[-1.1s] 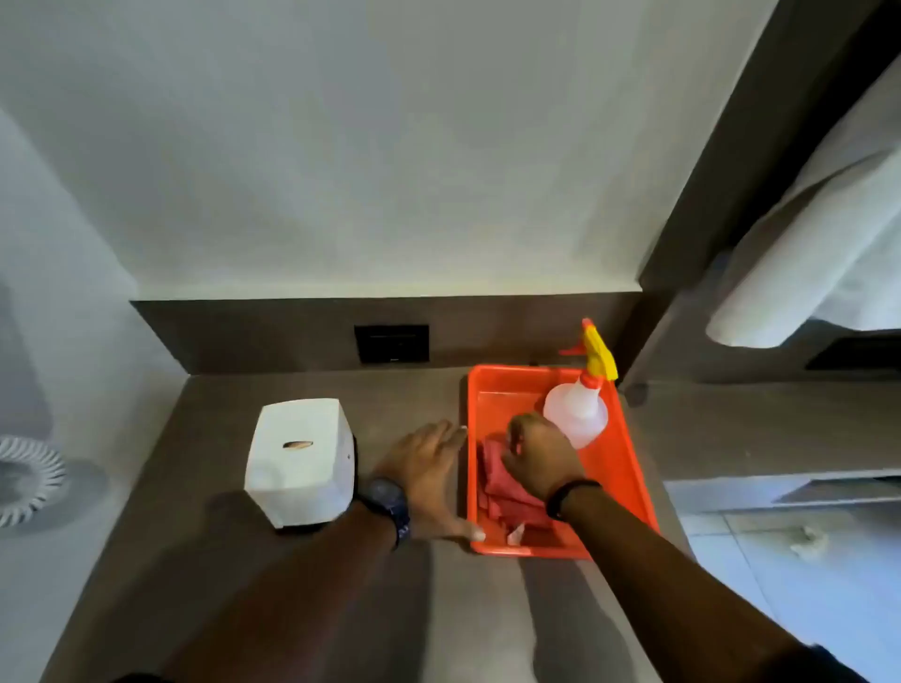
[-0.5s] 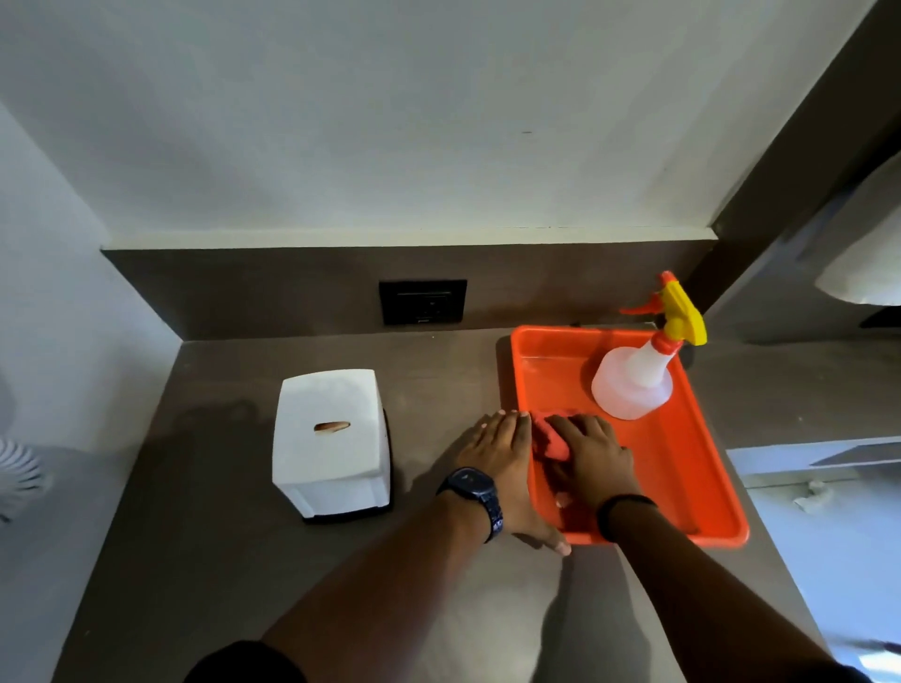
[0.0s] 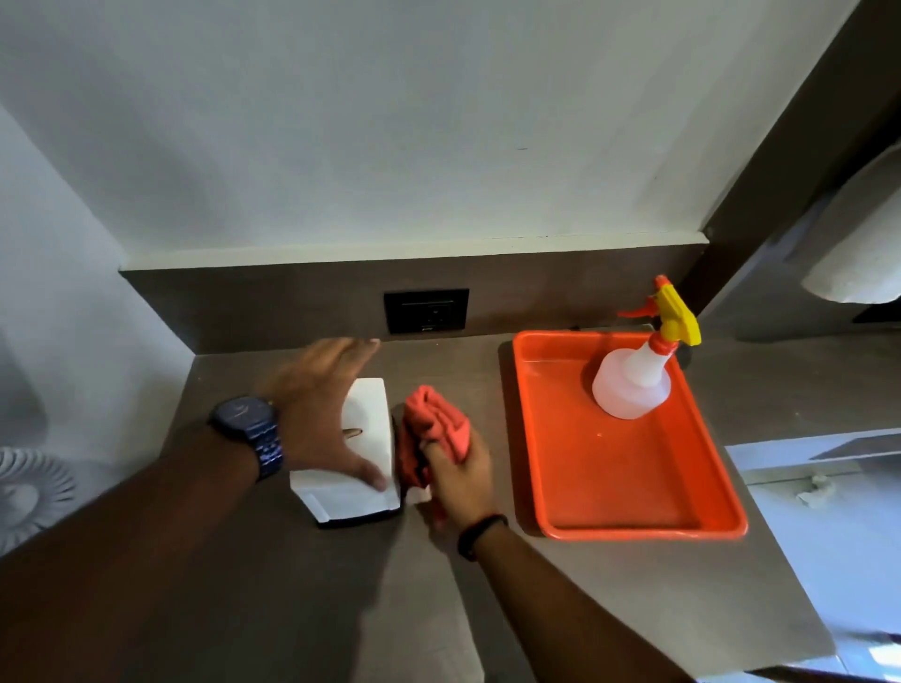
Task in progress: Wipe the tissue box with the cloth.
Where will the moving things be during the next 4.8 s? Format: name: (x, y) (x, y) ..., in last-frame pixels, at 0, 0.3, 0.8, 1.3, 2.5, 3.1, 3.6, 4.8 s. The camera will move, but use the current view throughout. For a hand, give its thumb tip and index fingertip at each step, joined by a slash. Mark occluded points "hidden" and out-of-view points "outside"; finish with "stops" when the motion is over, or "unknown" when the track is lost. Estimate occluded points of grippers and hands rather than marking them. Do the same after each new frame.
red cloth: (429, 430) (395, 424) (394, 409) (387, 401) (404, 417) (328, 412) (333, 395) (459, 370)
white tissue box: (349, 453) (345, 449) (344, 450) (342, 452) (347, 451) (319, 473) (332, 465) (374, 444)
left hand: (390, 482)/(373, 339) (351, 504)/(342, 374) (348, 498)/(347, 377) (348, 499)/(346, 382) (360, 487)/(346, 365) (345, 496)/(271, 350) (351, 488)/(292, 350) (436, 450)/(333, 364)
right hand: (420, 434)/(425, 399) (400, 401)/(391, 387) (390, 399)/(389, 378) (384, 391)/(386, 372) (392, 402)/(388, 400) (298, 441)/(311, 394) (318, 412)/(333, 366) (454, 359)/(457, 349)

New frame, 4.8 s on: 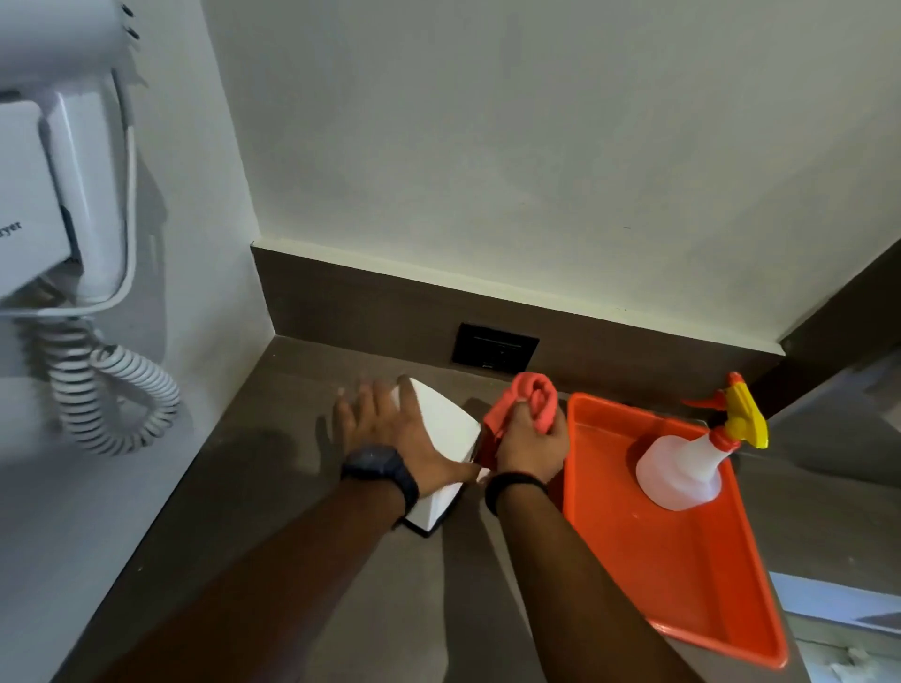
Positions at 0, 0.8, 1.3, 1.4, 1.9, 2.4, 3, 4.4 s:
red cloth: (521, 408) (438, 481) (442, 436) (439, 448) (445, 431) (449, 422) (445, 432) (484, 450)
white tissue box: (429, 453) (400, 447) (386, 445) (387, 443) stops
left hand: (488, 475)/(408, 371) (388, 498)/(433, 373) (390, 486)/(414, 382) (390, 487)/(415, 383) (392, 483)/(414, 381) (394, 482)/(414, 378) (395, 482)/(415, 377) (409, 496)/(418, 371)
right hand: (519, 396)/(524, 387) (437, 466)/(447, 455) (447, 411)/(442, 405) (442, 426)/(441, 418) (451, 411)/(442, 406) (452, 402)/(447, 399) (452, 411)/(447, 408) (525, 412)/(511, 413)

